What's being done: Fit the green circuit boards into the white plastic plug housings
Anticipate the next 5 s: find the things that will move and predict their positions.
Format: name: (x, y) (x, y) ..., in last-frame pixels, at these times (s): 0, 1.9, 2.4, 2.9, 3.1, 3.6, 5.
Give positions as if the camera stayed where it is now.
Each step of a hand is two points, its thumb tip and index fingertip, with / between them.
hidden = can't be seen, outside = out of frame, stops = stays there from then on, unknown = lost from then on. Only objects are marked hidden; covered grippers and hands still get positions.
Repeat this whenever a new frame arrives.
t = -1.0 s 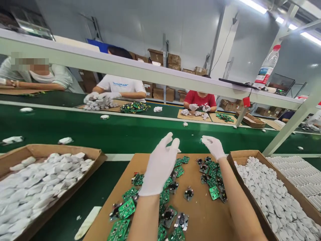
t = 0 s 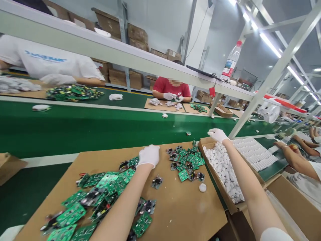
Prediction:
green circuit board: hidden hidden hidden (152, 147) (164, 151) (174, 155) (171, 174)
white plastic piece: hidden hidden hidden hidden (216, 133) (191, 147) hidden
right hand: (208, 134)/(209, 132) (234, 148)/(234, 146) (228, 158)/(229, 155) (230, 144)/(230, 150) (219, 138)/(216, 135) (196, 136)/(179, 141) (173, 139)/(176, 131)

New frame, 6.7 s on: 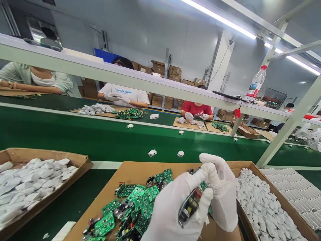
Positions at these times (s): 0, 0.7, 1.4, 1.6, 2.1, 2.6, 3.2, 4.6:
green circuit board: (190, 207) (203, 220) (178, 174) (183, 176) (198, 168) (201, 174) (202, 175) (207, 179)
white plastic piece: hidden hidden (223, 158) (224, 164) (216, 172) (212, 178) (210, 177) (215, 179)
left hand: (203, 189)/(209, 173) (201, 202)/(209, 207) (178, 153)/(198, 166) (188, 158)/(204, 166) (192, 159)/(205, 154) (199, 167)/(208, 159) (206, 170)/(207, 162) (215, 184)/(211, 173)
right hand: (205, 163)/(202, 159) (206, 165)/(203, 161) (220, 154)/(221, 146) (227, 155)/(224, 146) (210, 173)/(217, 161) (209, 184)/(209, 169) (209, 186)/(211, 172) (216, 171)/(214, 188)

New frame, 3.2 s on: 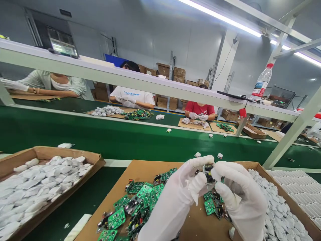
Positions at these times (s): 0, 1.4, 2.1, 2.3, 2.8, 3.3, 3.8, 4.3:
green circuit board: (209, 174) (214, 178) (207, 173) (209, 175) (209, 178) (209, 180) (215, 181) (214, 182)
white plastic piece: (217, 175) (221, 178) (212, 172) (214, 174) (214, 184) (214, 182) hidden hidden
left hand: (212, 169)/(213, 161) (222, 182)/(218, 171) (211, 170)/(208, 163) (209, 168)/(213, 163) (214, 175)/(216, 169) (214, 176)/(215, 170) (223, 187)/(219, 176) (227, 194)/(220, 176)
right hand: (215, 185)/(218, 170) (222, 170)/(220, 186) (233, 177)/(212, 168) (233, 177)/(227, 162) (214, 181)/(210, 169) (232, 187)/(229, 159) (217, 178)/(215, 167) (215, 174)/(211, 163)

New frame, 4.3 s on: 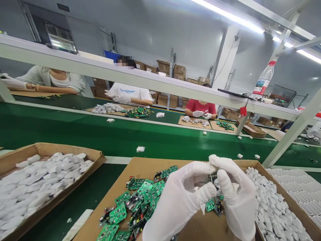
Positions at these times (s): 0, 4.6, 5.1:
green circuit board: (213, 179) (219, 188) (221, 189)
left hand: (227, 191)/(219, 174) (216, 173)/(220, 180) (221, 177)/(216, 192)
right hand: (215, 171)/(211, 161) (229, 183)/(225, 156) unknown

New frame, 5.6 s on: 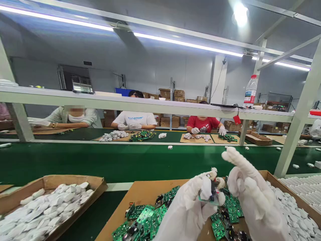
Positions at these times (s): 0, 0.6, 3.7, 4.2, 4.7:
green circuit board: (211, 191) (205, 187) (200, 195) (207, 198) (216, 200)
white plastic piece: (206, 187) (201, 183) (197, 204) (199, 205) (207, 202)
white plastic piece: hidden (232, 190) hidden (208, 207) (218, 202)
left hand: (206, 177)/(214, 177) (196, 171)/(208, 171) (217, 201)/(205, 209) (227, 205)/(218, 206) (206, 194)/(219, 206)
right hand: (243, 179)/(229, 156) (222, 198)/(230, 177) unknown

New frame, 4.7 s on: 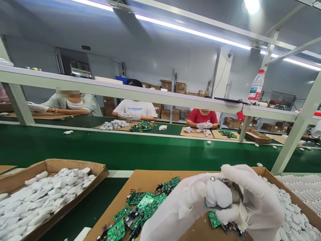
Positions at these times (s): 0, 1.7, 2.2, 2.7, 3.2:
green circuit board: (221, 192) (209, 187) (208, 179) (208, 178) (212, 180)
white plastic piece: (212, 193) (208, 187) hidden hidden hidden
white plastic piece: (223, 194) (217, 185) (219, 184) (217, 185) (220, 189)
left hand: (214, 186)/(224, 198) (213, 174)/(222, 174) (214, 192)/(213, 160) (210, 189)/(208, 161) (213, 190)/(215, 163)
right hand: (212, 213)/(222, 169) (216, 213)/(224, 154) (229, 190)/(220, 170) (219, 194)/(219, 165) (225, 199)/(235, 161)

